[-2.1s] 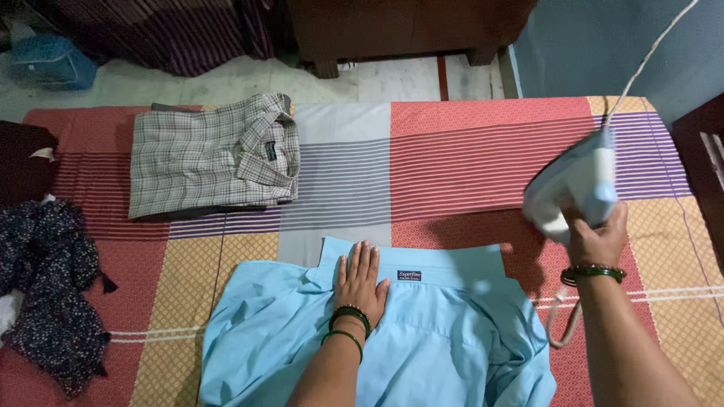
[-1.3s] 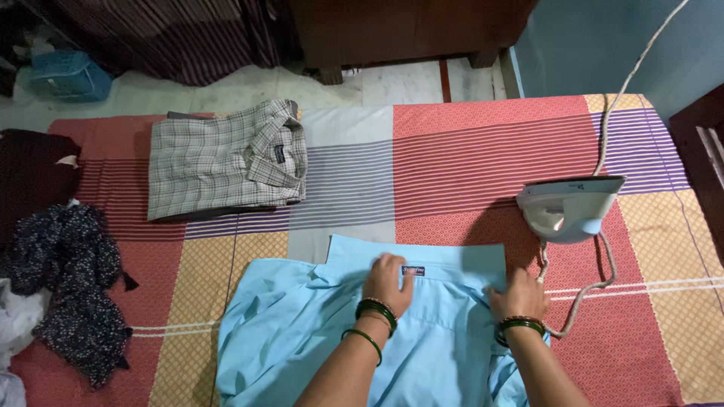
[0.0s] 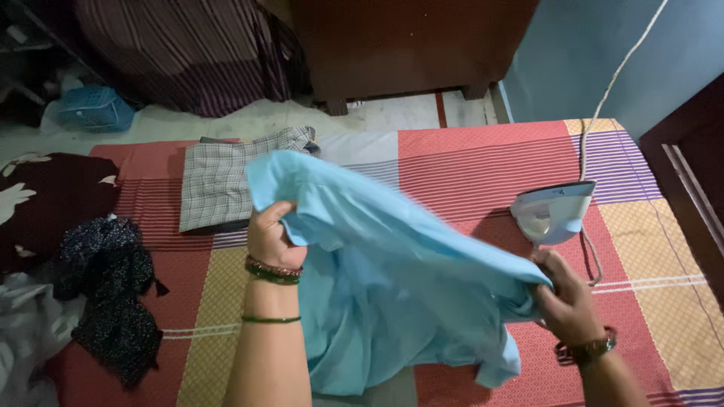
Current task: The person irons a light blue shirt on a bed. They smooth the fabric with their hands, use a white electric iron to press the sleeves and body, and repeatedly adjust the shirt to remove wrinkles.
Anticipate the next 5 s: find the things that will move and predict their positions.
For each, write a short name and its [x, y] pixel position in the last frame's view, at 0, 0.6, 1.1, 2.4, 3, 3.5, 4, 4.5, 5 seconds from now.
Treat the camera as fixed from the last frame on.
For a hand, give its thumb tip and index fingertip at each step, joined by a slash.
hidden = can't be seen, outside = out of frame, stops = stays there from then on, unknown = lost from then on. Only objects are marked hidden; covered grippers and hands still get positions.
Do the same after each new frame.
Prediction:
light blue shirt: [385, 277] [373, 283] [323, 310] [332, 287] [348, 283] [358, 274] [363, 281] [363, 281] [350, 286]
left hand: [286, 200]/[287, 174] [266, 210]/[268, 191] [260, 228]/[247, 194] [237, 205]/[212, 184] [358, 274]/[372, 269] [363, 284]/[368, 272] [372, 295]/[362, 255] [384, 384]/[388, 369] [347, 346]/[333, 343]
right hand: [537, 284]/[529, 254] [503, 310]/[516, 264] outside/[361, 395] [550, 351]/[537, 330] [567, 342]/[593, 332] [649, 337]/[661, 318] [557, 313]/[557, 303] [620, 322]/[624, 302] [618, 359]/[641, 352]

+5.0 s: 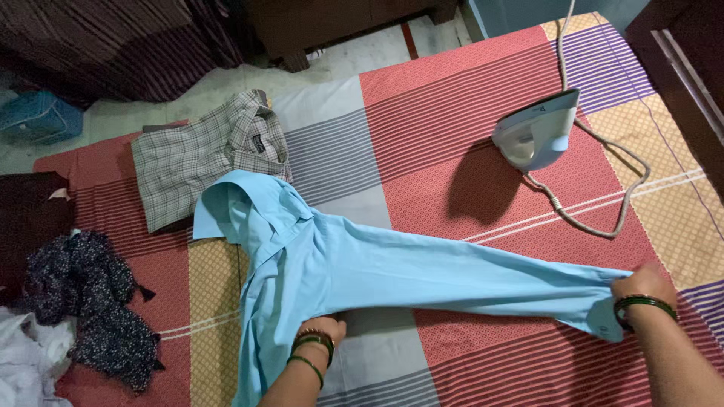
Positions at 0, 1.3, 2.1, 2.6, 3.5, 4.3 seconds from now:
light blue shirt: [328, 268] [326, 260] [330, 258] [335, 252] [335, 254] [325, 252]
left hand: [341, 324]/[328, 322] [351, 264]/[351, 261] [351, 271]/[351, 266] [353, 267]/[352, 262] [335, 230]/[335, 222] [318, 231]/[317, 226]
right hand: [620, 283]/[644, 272] [614, 264]/[617, 281] [647, 267]/[655, 263] [655, 264]/[646, 259] [656, 236]/[644, 228] [635, 239]/[627, 227]

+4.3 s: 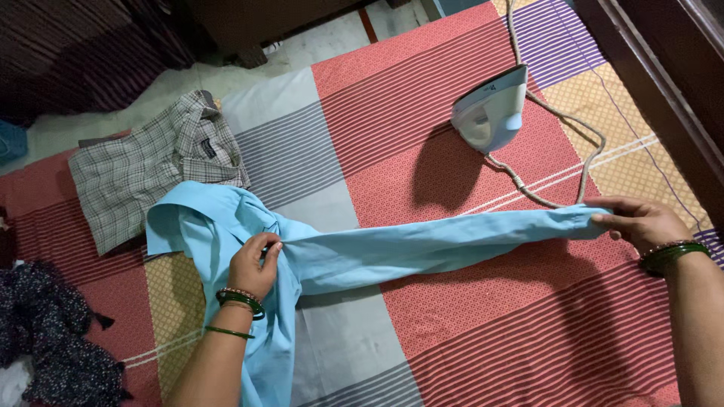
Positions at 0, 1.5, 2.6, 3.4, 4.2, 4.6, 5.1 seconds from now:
light blue shirt: [288, 266] [289, 242] [290, 229] stops
left hand: [279, 245]/[278, 239] [270, 180]/[268, 177] [366, 202]/[343, 180] [376, 225]/[348, 203] [346, 201]/[323, 175] [347, 207]/[343, 181] [391, 214]/[384, 186]
right hand: [596, 218]/[588, 206] [542, 222]/[541, 222] [401, 224]/[410, 194] [463, 206]/[496, 181] [462, 204]/[495, 182] [390, 213]/[400, 185] [401, 209]/[414, 182]

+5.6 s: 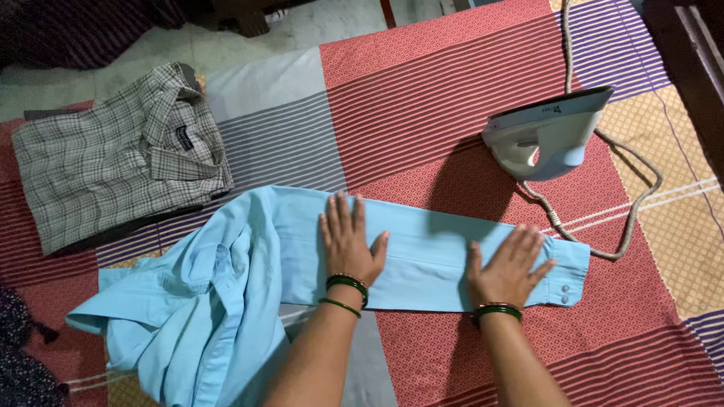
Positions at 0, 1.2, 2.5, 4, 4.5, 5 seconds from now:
white and blue electric iron: [544, 136] [619, 252] [555, 247] [447, 223] [411, 218] [366, 212]
left hand: [386, 230]/[356, 194] [341, 218]/[300, 183] [338, 214]/[294, 182] [336, 213]/[284, 184] [333, 213]/[283, 184] [324, 209]/[285, 185]
right hand: [475, 243]/[523, 226] [625, 263]/[640, 224] [545, 263]/[543, 220] [437, 237]/[436, 197] [402, 231]/[400, 194] [354, 221]/[354, 184]

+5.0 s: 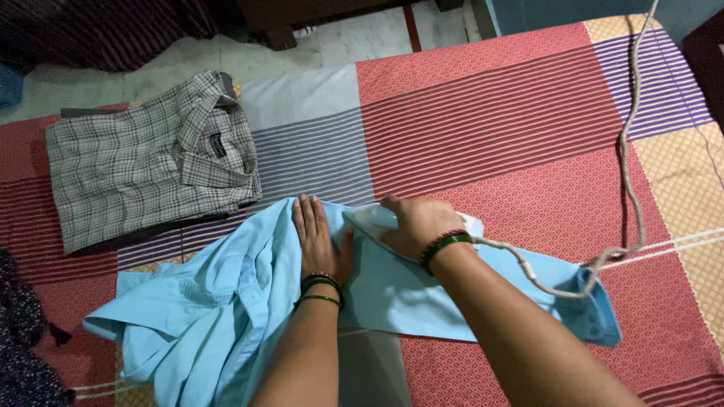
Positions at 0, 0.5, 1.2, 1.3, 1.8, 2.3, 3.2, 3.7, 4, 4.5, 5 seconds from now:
white and blue electric iron: [405, 230] [424, 250] [363, 224] [355, 218] [354, 217] [397, 239] [371, 219] [377, 234] [431, 291] [390, 238] [395, 261]
left hand: [351, 224]/[313, 197] [339, 224]/[301, 198] [328, 225]/[291, 200] [323, 227]/[289, 201] [315, 228]/[290, 201] [318, 229]/[295, 199] [324, 222]/[300, 196] [320, 224]/[305, 197] stops
right hand: [385, 238]/[385, 200] [401, 257]/[406, 221] [334, 232]/[348, 204] [327, 227]/[338, 198] [324, 218]/[333, 191] [368, 242]/[381, 208] [344, 226]/[346, 192] [342, 233]/[364, 206] [399, 300]/[423, 266] [365, 236]/[391, 215] [377, 246]/[407, 214]

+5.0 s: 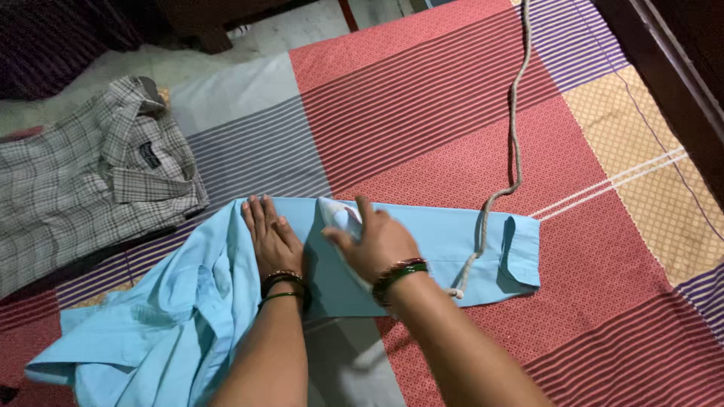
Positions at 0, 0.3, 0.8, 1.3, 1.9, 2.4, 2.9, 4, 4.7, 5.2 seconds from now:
white and blue electric iron: [362, 243] [372, 255] [372, 255] [368, 250] [315, 252] [350, 276] [338, 276] [417, 293] [329, 257] [418, 285]
left hand: [280, 215]/[265, 194] [279, 215]/[264, 193] [283, 217]/[265, 195] [317, 262]/[285, 240] [283, 299]/[267, 272] [227, 283]/[254, 252] [178, 251]/[229, 219] [249, 271]/[274, 232] [225, 282]/[250, 235] [340, 277]/[309, 251]
right hand: [338, 228]/[364, 193] [491, 236]/[489, 215] [548, 257]/[561, 243] [342, 248]/[351, 215] [265, 242]/[279, 220] [318, 283]/[320, 248] [293, 302]/[290, 267] [389, 328]/[378, 287] [284, 278]/[290, 244] [397, 306]/[398, 263]

